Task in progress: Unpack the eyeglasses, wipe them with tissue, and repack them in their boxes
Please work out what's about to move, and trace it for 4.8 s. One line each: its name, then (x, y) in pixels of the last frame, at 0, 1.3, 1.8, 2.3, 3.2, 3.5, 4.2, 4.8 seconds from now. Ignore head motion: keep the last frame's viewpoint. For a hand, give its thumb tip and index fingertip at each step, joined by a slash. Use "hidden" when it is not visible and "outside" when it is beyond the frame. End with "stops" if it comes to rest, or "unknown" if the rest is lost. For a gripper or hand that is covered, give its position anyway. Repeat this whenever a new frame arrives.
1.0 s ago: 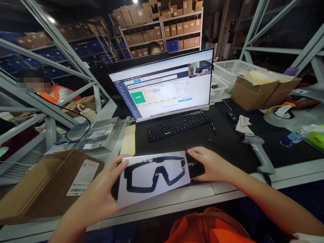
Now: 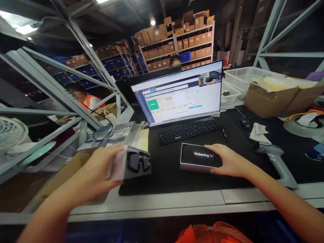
silver inner box tray: (201, 162) (192, 161) (201, 156) (189, 146) (187, 148) stops
black zippered glasses case: (201, 155) (197, 153) (189, 138) (184, 178) (205, 178) (205, 178) (209, 178) (209, 178)
white paper cards: hidden hidden hidden (198, 146) (198, 146) (187, 150) (184, 150) (184, 149)
left hand: (119, 178)/(122, 150) (203, 160)/(198, 153) (191, 147)/(175, 128) (192, 183)/(185, 158) (214, 174)/(206, 159) (213, 174)/(205, 154) (213, 174)/(202, 157) (213, 174)/(203, 158)
right hand: (214, 171)/(206, 148) (203, 162)/(208, 134) (207, 156)/(206, 137) (201, 155)/(204, 146) (204, 151)/(199, 145) (191, 151)/(191, 148) (187, 150)/(183, 150) (180, 149)/(178, 149)

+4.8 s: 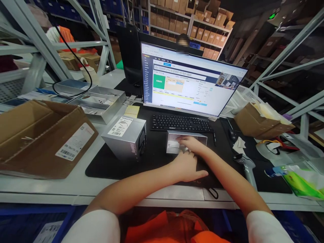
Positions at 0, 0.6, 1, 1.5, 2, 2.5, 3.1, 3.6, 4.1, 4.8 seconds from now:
silver inner box tray: (185, 143) (185, 143) (185, 143) (185, 143) (185, 143) (185, 143) (185, 143) (185, 143) (186, 136) (183, 141)
white paper cards: (181, 142) (191, 143) (197, 142) (204, 138) (205, 148) (200, 149) (199, 147) (202, 148) (211, 138) (202, 142)
left hand: (209, 173)/(198, 156) (209, 172)/(195, 162) (208, 172)/(198, 161) (195, 147)/(192, 142) (201, 144)/(204, 134) (205, 153)/(205, 149) (201, 140)/(199, 146) (198, 146)/(196, 151) (183, 139)/(178, 142) (174, 147)/(179, 148)
right hand: (177, 140)/(174, 140) (196, 143)/(191, 144) (206, 143)/(201, 143) (211, 140)/(209, 140) (210, 154)/(207, 158) (207, 150)/(202, 152) (207, 147)/(212, 141) (206, 147)/(200, 149) (214, 139)/(210, 139) (207, 143)/(202, 143)

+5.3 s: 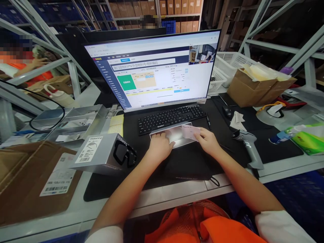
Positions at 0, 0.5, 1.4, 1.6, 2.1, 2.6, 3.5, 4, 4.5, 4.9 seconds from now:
silver inner box tray: (172, 136) (170, 134) (173, 134) (173, 134) (172, 130) (175, 134) (175, 136) (175, 136) (172, 129) (172, 129)
white paper cards: (191, 133) (195, 130) (190, 131) (197, 126) (183, 128) (180, 133) hidden hidden hidden hidden
small clear plastic packet: hidden hidden (178, 134) (175, 132) (170, 129) (164, 132) (165, 138) (165, 141) (161, 136) (160, 131)
left hand: (174, 143)/(167, 142) (173, 141)/(168, 135) (176, 136)/(177, 139) (169, 135)/(172, 127) (167, 133)/(170, 130) (165, 145)/(161, 132) (167, 148)/(161, 135) (164, 147)/(162, 137) (165, 143)/(162, 144) (158, 131)/(155, 126)
right hand: (194, 133)/(191, 136) (201, 131)/(196, 131) (195, 130)/(191, 131) (200, 128)/(196, 130) (187, 133)/(185, 126) (184, 133)/(184, 128) unknown

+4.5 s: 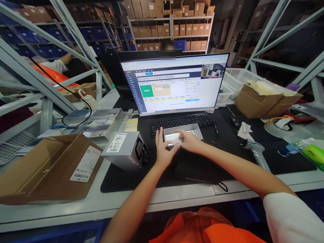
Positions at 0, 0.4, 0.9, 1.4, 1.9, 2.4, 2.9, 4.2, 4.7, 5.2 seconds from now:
small clear plastic packet: (174, 138) (173, 133) (179, 127) (178, 123) (179, 125) (179, 129) stops
left hand: (177, 144)/(174, 145) (171, 133)/(169, 128) (174, 127)/(176, 127) (173, 126)/(176, 124) (173, 128)/(175, 129) (173, 129)/(176, 129) (177, 133)/(181, 132) (175, 130)/(179, 124) stops
right hand: (182, 142)/(173, 133) (180, 133)/(178, 135) (186, 125)/(183, 127) (184, 138)/(181, 135) (185, 138)/(181, 134) (186, 134)/(185, 135) (181, 130)/(181, 130) (185, 133)/(182, 135) (183, 137)/(184, 131) (187, 134)/(186, 133)

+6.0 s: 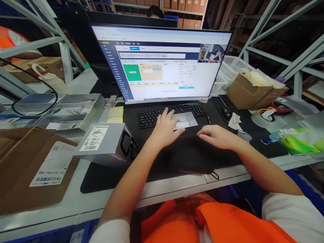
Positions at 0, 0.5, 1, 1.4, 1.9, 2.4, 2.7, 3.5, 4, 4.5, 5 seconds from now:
black zippered glasses case: (190, 155) (194, 158) (178, 157) (179, 157) (172, 162) (180, 159) (195, 155) (186, 151) stops
frosted plastic glasses bag: hidden hidden hidden hidden hidden (187, 156) (187, 156) (187, 156) (181, 156) (187, 155) (195, 135)
clear eyeglasses: hidden hidden hidden hidden hidden hidden hidden hidden hidden (184, 147) (197, 130)
left hand: (183, 130)/(179, 124) (185, 173)/(189, 148) (161, 158)/(162, 145) (160, 161)/(155, 171) (170, 163)/(167, 167) (162, 165)/(158, 170) (185, 164)/(179, 166) (183, 161)/(179, 151) (185, 163)/(177, 152) (186, 163)/(179, 146) (182, 153)/(177, 147)
right hand: (200, 135)/(197, 136) (209, 166)/(205, 160) (171, 161)/(172, 142) (171, 163)/(170, 144) (173, 158)/(172, 157) (198, 148)/(203, 154) (204, 146)/(207, 154) (190, 151)/(187, 148) (193, 151)/(192, 152) (196, 144)/(197, 148) (201, 125)/(198, 127)

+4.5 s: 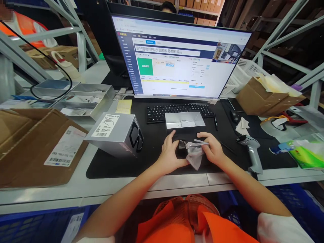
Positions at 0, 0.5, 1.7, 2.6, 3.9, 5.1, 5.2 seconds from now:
black zippered glasses case: (188, 148) (191, 150) (199, 146) stops
frosted plastic glasses bag: (195, 153) (205, 134) (240, 135) (206, 123) (216, 143) (195, 161) (195, 165)
clear eyeglasses: (189, 145) (205, 130) (220, 119) (255, 119) (237, 115) (227, 117) (226, 117)
left hand: (190, 162)/(184, 144) (187, 152)/(182, 145) (209, 137)/(207, 139) (185, 115)/(183, 119) (195, 148)/(194, 154) (185, 154)/(185, 159) (184, 159)/(184, 163)
right hand: (203, 144)/(203, 148) (210, 125)/(206, 127) (227, 122)/(220, 128) (250, 114)/(243, 126) (235, 115)/(228, 127) (228, 117)/(224, 126) (229, 116)/(225, 126)

